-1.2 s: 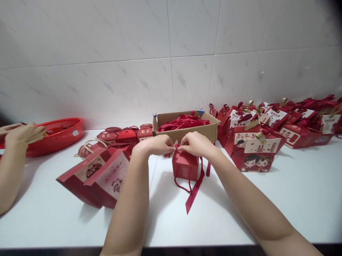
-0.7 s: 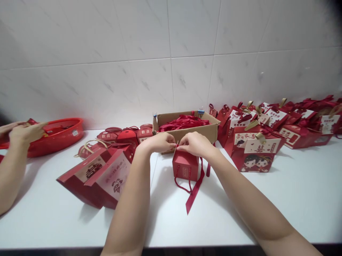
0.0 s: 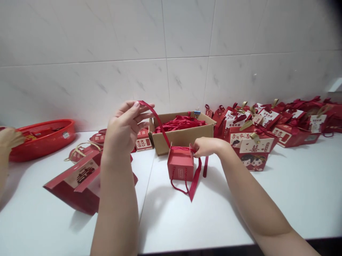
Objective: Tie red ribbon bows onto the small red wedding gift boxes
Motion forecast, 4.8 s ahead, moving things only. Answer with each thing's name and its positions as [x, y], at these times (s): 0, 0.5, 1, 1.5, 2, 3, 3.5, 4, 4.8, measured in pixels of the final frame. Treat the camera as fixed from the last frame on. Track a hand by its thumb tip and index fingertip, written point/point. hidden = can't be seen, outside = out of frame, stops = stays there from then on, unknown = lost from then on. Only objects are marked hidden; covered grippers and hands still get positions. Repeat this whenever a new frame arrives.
small red gift box with cord handle: [181, 164] [182, 167] [181, 178] [177, 183] [180, 183] [185, 184] [186, 186] [185, 186] [182, 185]
red satin ribbon: [170, 146] [177, 151] [179, 158] [178, 162] [179, 162] [182, 162] [181, 118] [183, 125] [181, 140]
left hand: [144, 102]/[142, 107] [132, 100]/[132, 104] [139, 103]/[137, 101] [142, 105]/[134, 97] [157, 110]/[147, 98] [160, 105]/[145, 98] [185, 120]/[171, 98] [190, 127]/[177, 103] [181, 139]/[184, 146]
right hand: [198, 158]/[201, 158] [204, 139]/[200, 135] [210, 139]/[199, 135] [206, 141]/[199, 139] [201, 118]/[199, 122] [200, 113]/[199, 113] [188, 124]/[182, 121] [186, 119]/[185, 128] [188, 138]/[196, 148]

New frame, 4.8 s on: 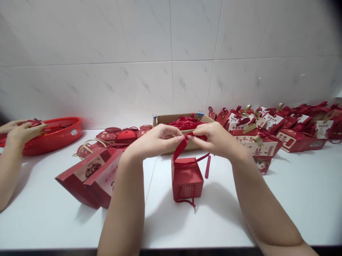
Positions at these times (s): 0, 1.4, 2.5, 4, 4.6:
small red gift box with cord handle: [187, 180] [189, 182] [196, 190] [198, 194] [199, 204]
red satin ribbon: [185, 140] [186, 166] [193, 171] [197, 179] [204, 173]
left hand: [185, 139]/[188, 145] [131, 177]/[137, 172] [188, 176]/[188, 167] [192, 175]/[177, 183] [192, 176]/[187, 172]
right hand: [192, 138]/[199, 148] [238, 173]/[245, 182] [202, 179]/[195, 162] [211, 179]/[222, 184] [216, 175]/[208, 172]

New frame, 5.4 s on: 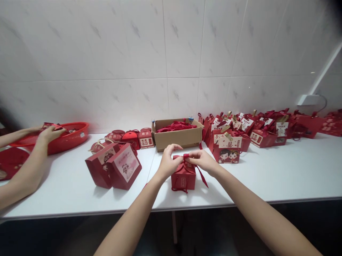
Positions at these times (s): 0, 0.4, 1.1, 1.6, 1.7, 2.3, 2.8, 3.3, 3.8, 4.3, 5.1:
small red gift box with cord handle: [183, 175] [184, 175] [184, 178] [182, 177] [182, 177] [181, 180] stops
red satin ribbon: [186, 158] [184, 158] [181, 159] [181, 161] [180, 161] [180, 161] [180, 163] [183, 163] [184, 166] [181, 165] [180, 173]
left hand: [180, 156]/[180, 152] [177, 161]/[167, 170] [182, 161]/[178, 159] [178, 162]/[177, 164] [178, 162]/[177, 163] [178, 159]/[177, 161] [181, 165]/[181, 165] [178, 164]/[181, 164] [178, 163]/[182, 164] [176, 164]/[178, 164] [180, 157]/[179, 162]
right hand: [184, 160]/[185, 162] [184, 156]/[183, 159] [180, 158]/[183, 167] [181, 159]/[182, 156] [182, 161]/[181, 160] [181, 160]/[181, 166] [181, 160]/[180, 167] [189, 162]/[187, 162] [182, 160]/[184, 159] [186, 164]/[181, 164] [194, 166]/[178, 170]

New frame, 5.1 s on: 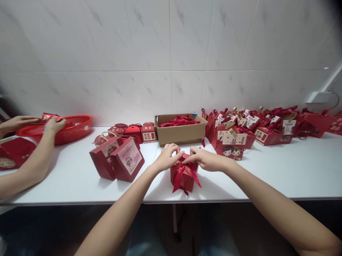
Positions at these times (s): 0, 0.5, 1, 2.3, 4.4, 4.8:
small red gift box with cord handle: [183, 175] [183, 175] [183, 175] [184, 173] [242, 137] [242, 137]
red satin ribbon: [183, 167] [185, 162] [185, 163] [188, 162] [250, 132] [250, 132]
left hand: [183, 151]/[182, 156] [189, 154]/[182, 157] [190, 158]/[179, 159] [191, 160]/[176, 159] [161, 180]/[162, 173] [144, 176]/[143, 174]
right hand: [197, 161]/[181, 164] [192, 158]/[191, 156] [192, 155]/[196, 151] [195, 153]/[207, 150] [259, 158]/[272, 152] [254, 164]/[252, 163]

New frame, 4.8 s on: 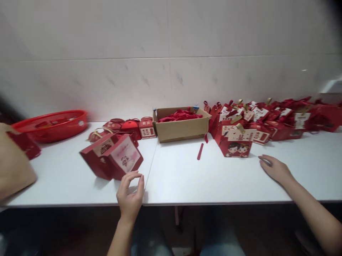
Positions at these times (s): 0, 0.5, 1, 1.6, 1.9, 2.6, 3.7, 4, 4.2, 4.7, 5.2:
red gift box with pink picture panel: [123, 157] [123, 159] [163, 146] [174, 152] stops
left hand: [140, 178]/[139, 176] [122, 155]/[95, 149] [160, 139]/[157, 137] [156, 142]/[169, 143] [164, 142]/[158, 130] [160, 143]/[161, 145] stops
right hand: [260, 162]/[258, 160] [259, 163]/[258, 161] [260, 162]/[257, 161] [182, 125]/[182, 113] [185, 134]/[180, 131] [190, 105]/[187, 103] [187, 116]/[192, 120] [202, 107]/[207, 101] [183, 107]/[183, 112] [185, 120]/[180, 108] [183, 122]/[179, 120]

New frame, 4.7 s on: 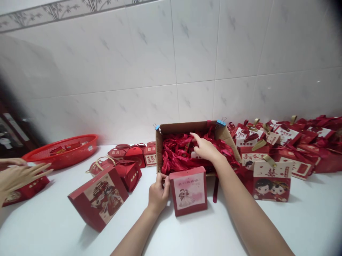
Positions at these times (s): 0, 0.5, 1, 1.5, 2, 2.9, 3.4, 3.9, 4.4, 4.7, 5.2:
cardboard box of ribbons: [194, 151] [194, 151] [194, 152] [194, 152] [193, 152] [193, 152] [185, 153] stops
red handle strap with gold studs: hidden hidden hidden hidden [191, 143] [218, 116] [200, 142] [199, 167] [178, 155] [170, 166] [180, 166]
left hand: [167, 179]/[167, 181] [167, 179]/[167, 182] [167, 179]/[167, 182] [167, 179]/[167, 181] [167, 179]/[167, 181] [167, 177]/[167, 179] [156, 164]/[157, 156] [191, 184]/[202, 181] [176, 175]/[178, 175] [179, 169]/[180, 172] [185, 167]/[192, 173]
right hand: [197, 147]/[191, 132] [195, 148]/[190, 145] [194, 151]/[189, 151] [195, 149]/[188, 147] [195, 143]/[188, 141] [232, 111]/[211, 120] [212, 139]/[201, 144] [194, 192]/[186, 176] [185, 178]/[182, 175] [187, 167]/[191, 173] [195, 158]/[197, 166]

